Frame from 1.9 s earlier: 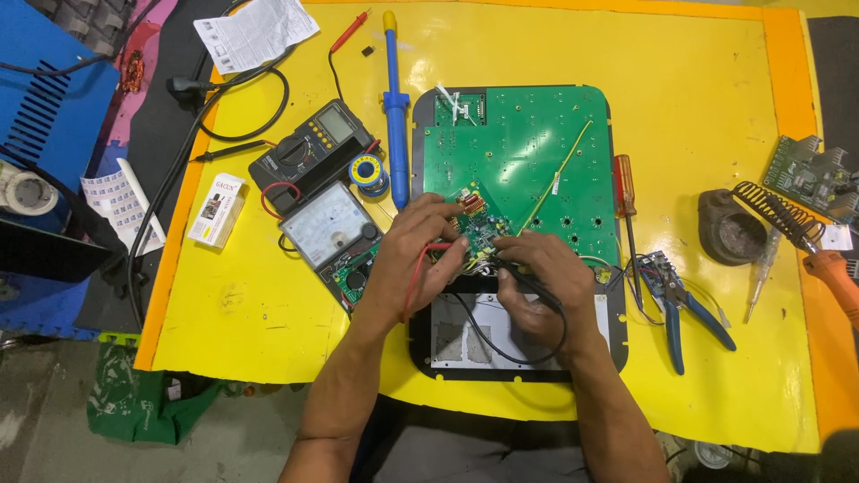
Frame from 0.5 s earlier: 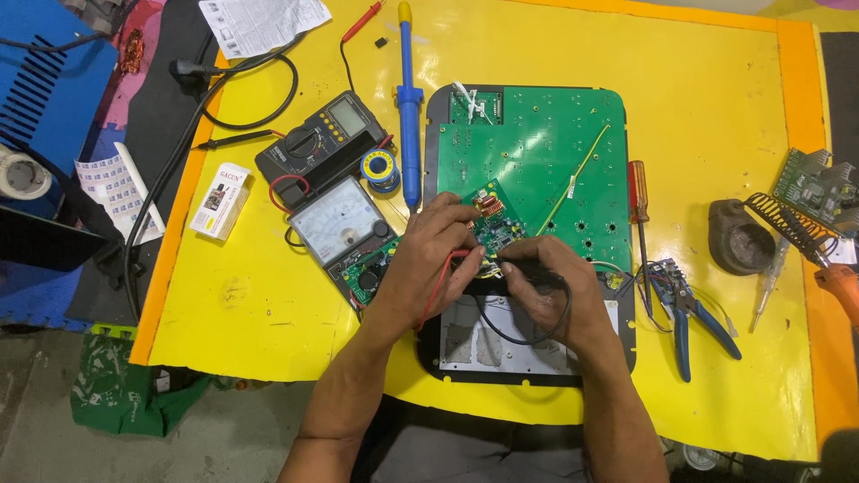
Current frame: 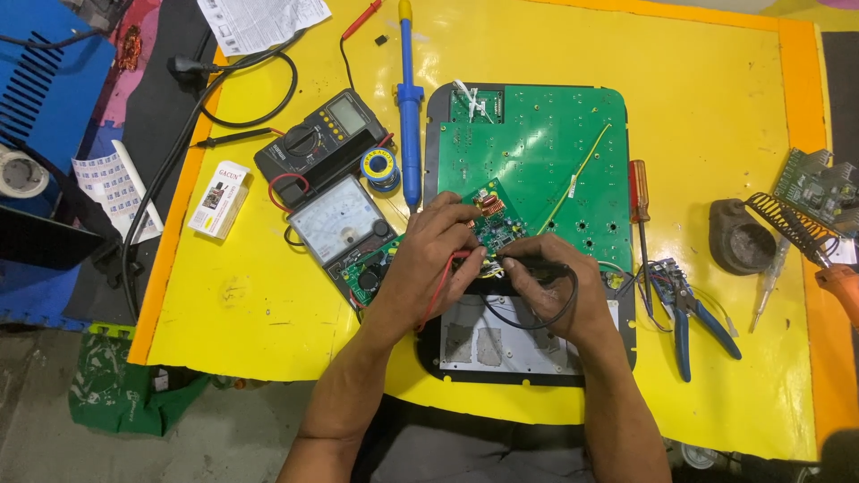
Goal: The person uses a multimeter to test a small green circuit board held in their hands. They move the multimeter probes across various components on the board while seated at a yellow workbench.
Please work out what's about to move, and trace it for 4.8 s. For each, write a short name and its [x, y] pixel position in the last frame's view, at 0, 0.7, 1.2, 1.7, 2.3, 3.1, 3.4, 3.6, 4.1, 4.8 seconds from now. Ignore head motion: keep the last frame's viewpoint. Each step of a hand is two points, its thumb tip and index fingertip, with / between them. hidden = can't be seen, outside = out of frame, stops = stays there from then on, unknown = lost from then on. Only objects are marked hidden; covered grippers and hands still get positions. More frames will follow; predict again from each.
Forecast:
small green circuit board with copper coils: [490, 228] [490, 228] [489, 228] [489, 229] [489, 228] [490, 228] [494, 228] [504, 235] stops
red multimeter probe: [462, 254] [462, 254] [462, 253] [461, 253] [462, 253] [462, 254] [460, 245] [470, 234] stops
black multimeter probe: [536, 264] [536, 265] [535, 265] [536, 265] [536, 264] [537, 265] [559, 263] [561, 258] [552, 260] [551, 260]
left hand: [486, 249]/[477, 252] [484, 248]/[476, 251] [486, 247]/[478, 249] [484, 247]/[476, 251] [485, 249]/[477, 251] [485, 249]/[477, 251] [491, 239]/[485, 239] [500, 226]/[494, 223] stops
right hand: [503, 264]/[505, 253] [503, 265]/[503, 256] [501, 265]/[502, 256] [503, 265]/[504, 255] [504, 267]/[505, 257] [502, 265]/[504, 258] [529, 249]/[528, 244] [538, 242]/[539, 238] [527, 246]/[530, 241] [524, 245]/[527, 240]

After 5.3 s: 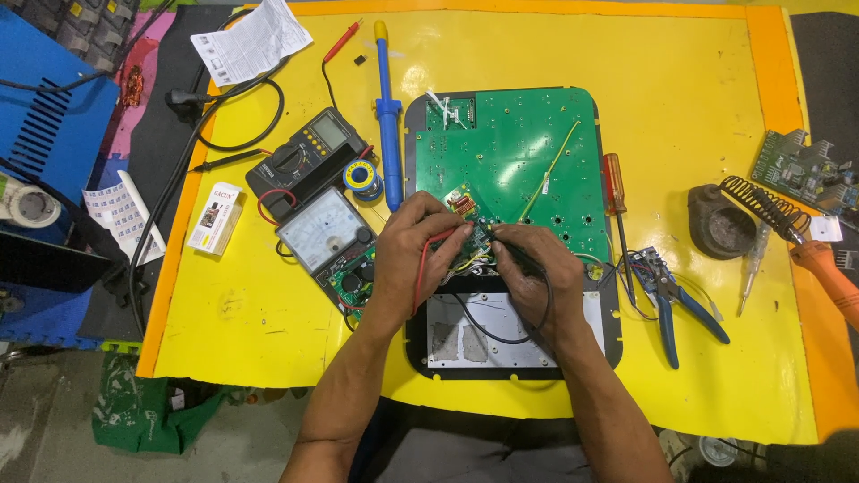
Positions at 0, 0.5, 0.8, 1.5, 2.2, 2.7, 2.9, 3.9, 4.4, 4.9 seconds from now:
small green circuit board with copper coils: [474, 233] [472, 234] [473, 234] [468, 242] [477, 245] [463, 249] [464, 246] [464, 239] stops
red multimeter probe: [442, 235] [441, 236] [442, 235] [427, 239] [448, 250] [424, 245] [429, 242] [422, 230] [426, 234] [431, 249]
black multimeter probe: [518, 254] [517, 252] [518, 252] [526, 220] [531, 219] [530, 221] [531, 217] [539, 216] stops
left hand: [470, 225]/[467, 224] [471, 226]/[467, 225] [470, 226]/[467, 225] [462, 225]/[458, 221] [479, 234]/[473, 227] [451, 229]/[442, 224] [455, 219]/[442, 210] [443, 222]/[435, 208] [450, 231]/[444, 220] [465, 245]/[457, 240]
right hand: [495, 243]/[496, 235] [493, 242]/[493, 235] [494, 242]/[494, 235] [497, 240]/[504, 209] [493, 247]/[509, 218] [493, 245]/[509, 221] [494, 242]/[509, 219] [498, 241]/[515, 216] stops

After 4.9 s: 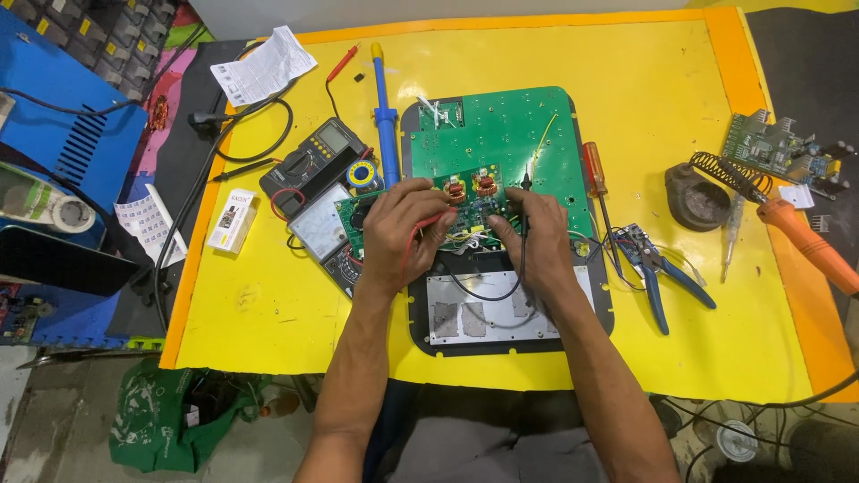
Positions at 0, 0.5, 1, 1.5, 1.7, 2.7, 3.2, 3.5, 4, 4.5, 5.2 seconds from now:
black multimeter probe: [526, 195] [494, 236] [487, 253] stops
right hand: [492, 220]/[506, 193] [489, 244]/[490, 213] [481, 244]/[477, 241] [479, 239]/[474, 237] stops

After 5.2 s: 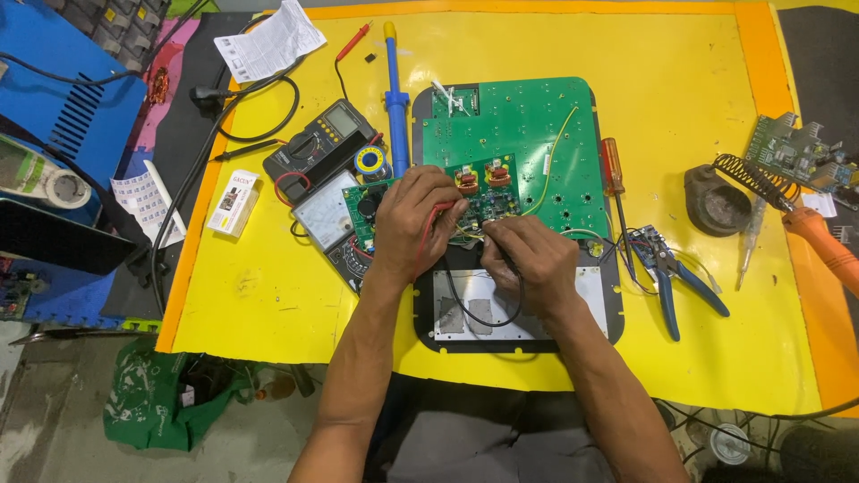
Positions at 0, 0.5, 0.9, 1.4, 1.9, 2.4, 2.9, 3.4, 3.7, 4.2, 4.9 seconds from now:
red multimeter probe: [443, 207] [437, 200] [436, 203] [433, 202] [432, 200] [431, 202] [428, 204] [428, 199] [427, 197] [429, 203] [438, 211]
black multimeter probe: [499, 248] [496, 252] [546, 238] [525, 192] [524, 195] [524, 195] [516, 245] [483, 247] [471, 252] [517, 227] [542, 222]
left hand: [467, 197]/[461, 202] [461, 193]/[457, 196] [460, 195]/[456, 197] [458, 194]/[456, 198] [456, 193]/[454, 195] [454, 194]/[454, 196] [453, 203]/[450, 207] [453, 198]/[451, 201] [449, 192]/[446, 198] [452, 197]/[449, 202] [463, 207]/[461, 202]
right hand: [489, 233]/[486, 233] [486, 239]/[484, 237] [530, 223]/[521, 213] [479, 210]/[521, 170] [480, 211]/[515, 177] [476, 211]/[517, 177] [498, 231]/[495, 221] [479, 237]/[472, 225] [462, 250]/[457, 231] [512, 227]/[510, 204] [524, 211]/[526, 202]

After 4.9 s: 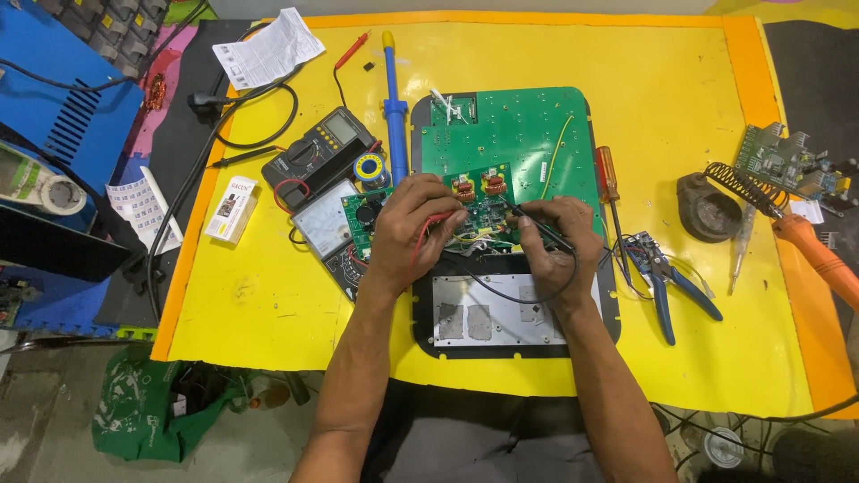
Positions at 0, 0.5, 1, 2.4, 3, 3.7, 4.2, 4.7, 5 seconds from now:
small green circuit board with copper coils: [468, 209] [481, 211] [477, 208] [477, 210] [470, 213] [478, 210] [481, 206] [482, 208] [488, 208]
red multimeter probe: [440, 217] [450, 221] [448, 234] [440, 223] [439, 221] [453, 235] [454, 238] [447, 222] [460, 208]
black multimeter probe: [542, 228] [561, 224] [545, 234] [515, 244] [524, 249] [539, 242] [537, 242] [526, 239] [527, 239]
left hand: [465, 213]/[463, 208] [471, 214]/[473, 207] [474, 226]/[477, 218] [462, 218]/[464, 212] [460, 218]/[454, 205] [476, 228]/[482, 217] [481, 224]/[483, 208] [474, 204]/[477, 190] [484, 202]/[483, 189]
right hand: [525, 217]/[527, 208] [539, 214]/[545, 206] [519, 224]/[524, 217] [490, 229]/[494, 221] [497, 236]/[499, 233] [513, 225]/[516, 220] [512, 223]/[514, 222] stops

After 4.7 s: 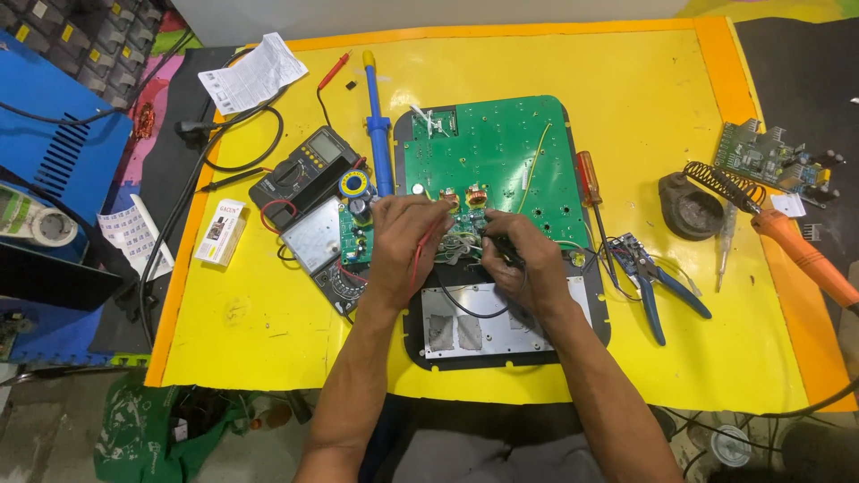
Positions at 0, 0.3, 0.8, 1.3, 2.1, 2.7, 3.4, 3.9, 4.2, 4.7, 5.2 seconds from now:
red multimeter probe: [425, 237] [438, 223] [432, 231] [437, 244] [438, 245] [439, 244] [439, 244] [438, 250] [437, 251] [434, 246] [438, 236]
black multimeter probe: [505, 250] [506, 250] [520, 244] [510, 249] [509, 249] [509, 249] [508, 249] [502, 251] [500, 252] [508, 250] [534, 245]
left hand: [451, 219]/[453, 205] [462, 216]/[460, 203] [460, 222]/[456, 218] [461, 231]/[460, 225] [461, 231]/[462, 223] [462, 231]/[462, 224] [461, 231]/[463, 225] [460, 234]/[458, 225] [456, 232]/[456, 226] [457, 232]/[455, 223] [458, 225]/[457, 219]
right hand: [485, 237]/[487, 236] [486, 237]/[487, 234] [493, 230]/[496, 225] [488, 232]/[491, 228] [487, 233]/[490, 229] [487, 233]/[489, 230] [487, 233]/[489, 229] [480, 235]/[483, 234] [476, 234]/[480, 234] [485, 231]/[490, 231] [510, 224]/[512, 221]

